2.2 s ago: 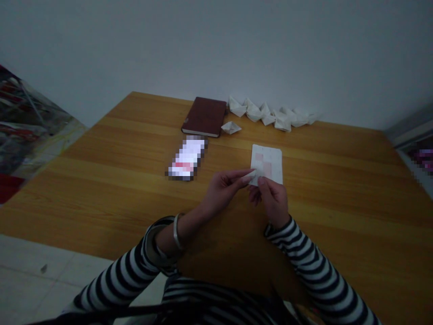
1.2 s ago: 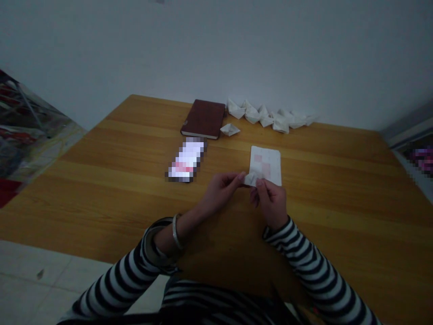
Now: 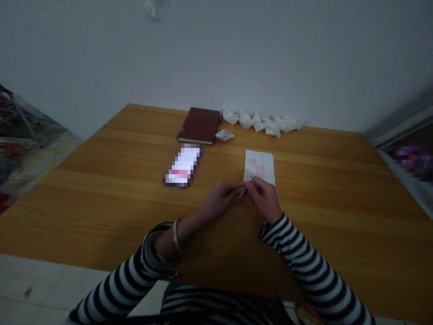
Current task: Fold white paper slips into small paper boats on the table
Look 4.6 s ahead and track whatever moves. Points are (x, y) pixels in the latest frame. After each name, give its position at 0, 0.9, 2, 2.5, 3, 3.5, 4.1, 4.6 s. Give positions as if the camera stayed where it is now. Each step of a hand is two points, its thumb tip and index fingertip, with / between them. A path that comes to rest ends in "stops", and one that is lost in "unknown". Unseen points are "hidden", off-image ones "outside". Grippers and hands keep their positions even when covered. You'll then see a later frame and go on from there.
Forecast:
left hand: (245, 190)/(253, 188) (241, 181)/(238, 180) (241, 186)/(243, 187) (242, 186)/(242, 186) (237, 182)/(240, 178) (243, 184)/(243, 183) (243, 187)/(238, 181) (243, 183)/(229, 186)
right hand: (245, 183)/(249, 194) (244, 185)/(245, 183) (245, 186)/(241, 183) (243, 187)/(240, 184) (244, 182)/(244, 181) (244, 184)/(244, 182) (254, 178)/(252, 179) (259, 178)/(257, 180)

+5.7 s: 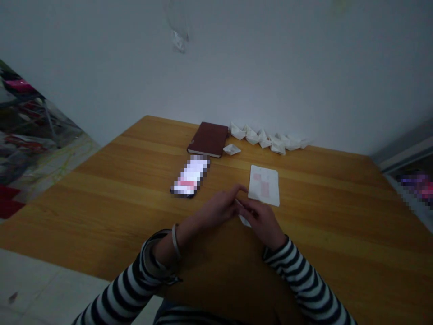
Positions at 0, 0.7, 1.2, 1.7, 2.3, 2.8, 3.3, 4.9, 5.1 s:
small white paper boat: (244, 215) (258, 196) (259, 192) (245, 196) (244, 201) (242, 205) (244, 206) (253, 195) (254, 198)
small white paper boat: (232, 150) (232, 150) (239, 164) (237, 191) (235, 191) (233, 191) (233, 193) (243, 200) (245, 204)
right hand: (240, 209)/(235, 204) (261, 192)/(258, 186) (264, 190)/(259, 189) (256, 195)/(244, 195) (249, 200)/(239, 197) (248, 201)/(240, 196) (248, 201)/(241, 197) (251, 203)/(253, 211) (251, 209)/(253, 217)

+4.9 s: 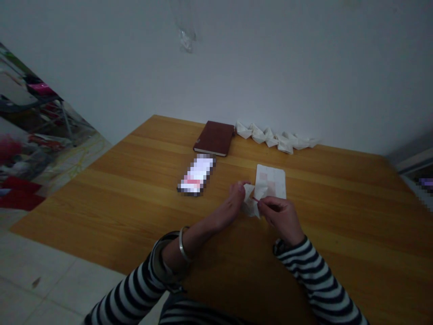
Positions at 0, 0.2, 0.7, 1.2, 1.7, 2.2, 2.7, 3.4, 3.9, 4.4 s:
small white paper boat: (259, 194) (259, 197) (255, 203) (240, 176) (235, 146) stops
small white paper boat: (249, 200) (251, 204) (253, 209) (238, 177) (234, 148) stops
left hand: (241, 185)/(252, 186) (247, 190)/(256, 193) (260, 201)/(263, 202) (247, 179)/(243, 172) (250, 165)/(256, 156) (255, 196)/(262, 188) (257, 197)/(263, 186) (259, 197)/(263, 189) (260, 195)/(263, 190) (258, 192)/(260, 192)
right hand: (257, 203)/(259, 211) (257, 209)/(258, 217) (250, 209)/(246, 211) (263, 196)/(257, 196) (272, 190)/(269, 185) (275, 188)/(271, 183) (268, 200)/(269, 184) (270, 201)/(269, 186) (269, 200)/(269, 186) (274, 194)/(269, 190)

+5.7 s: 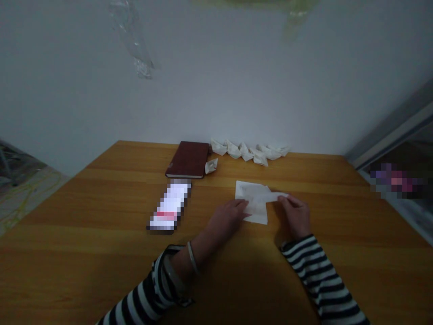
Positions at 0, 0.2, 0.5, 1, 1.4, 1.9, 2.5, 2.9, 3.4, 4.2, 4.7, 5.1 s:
white paper slip: (265, 195) (288, 184) (240, 207) (228, 212) (226, 215) (231, 219) stops
left hand: (246, 215)/(248, 206) (256, 223)/(251, 196) (233, 219)/(220, 182) (222, 227)/(226, 222) (218, 217)/(210, 197) (221, 219)/(225, 212) (219, 216)/(226, 217) stops
right hand: (280, 196)/(278, 198) (295, 197)/(292, 196) (258, 222)/(247, 220) (241, 228)/(237, 219) (234, 230)/(231, 221) (239, 222)/(238, 228) (240, 221)/(239, 227) (239, 222)/(239, 229) (244, 219)/(249, 214) (244, 220)/(242, 230) stops

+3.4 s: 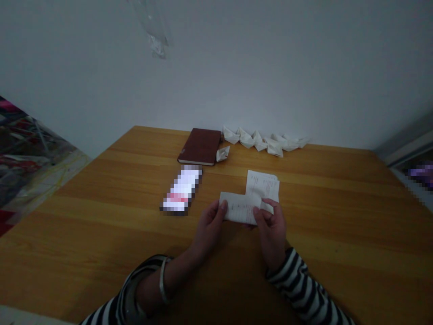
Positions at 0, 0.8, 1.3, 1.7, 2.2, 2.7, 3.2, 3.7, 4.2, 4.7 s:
white paper slip: (240, 209) (241, 209) (241, 210) (241, 209) (240, 210) (237, 208) (236, 207) (237, 204) (238, 199) (236, 203)
left hand: (228, 202)/(235, 203) (228, 202)/(235, 205) (228, 203)/(235, 206) (228, 204)/(235, 205) (227, 203)/(234, 207) (225, 201)/(231, 205) (224, 201)/(229, 208) (226, 198)/(227, 196) (228, 200)/(234, 214) (225, 194)/(229, 196)
right hand: (255, 208)/(260, 203) (255, 209)/(252, 218) (255, 208)/(255, 221) (255, 209)/(255, 221) (254, 209)/(253, 218) (247, 211)/(244, 209) (242, 214)/(239, 207) (245, 212)/(246, 209) (246, 212)/(248, 206) (245, 215)/(244, 205)

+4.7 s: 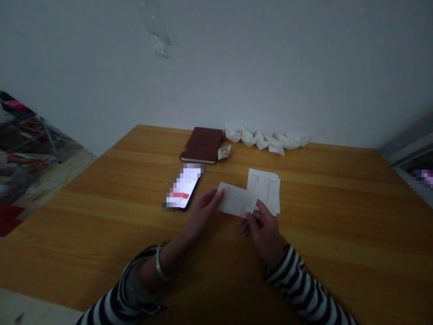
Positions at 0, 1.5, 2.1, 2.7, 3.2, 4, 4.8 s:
left hand: (225, 191)/(229, 193) (231, 201)/(237, 206) (237, 210)/(239, 194) (233, 201)/(227, 189) (231, 201)/(232, 199) (232, 202)/(233, 193) (231, 202)/(232, 200)
right hand: (245, 211)/(245, 202) (248, 214)/(241, 208) (251, 209)/(251, 214) stops

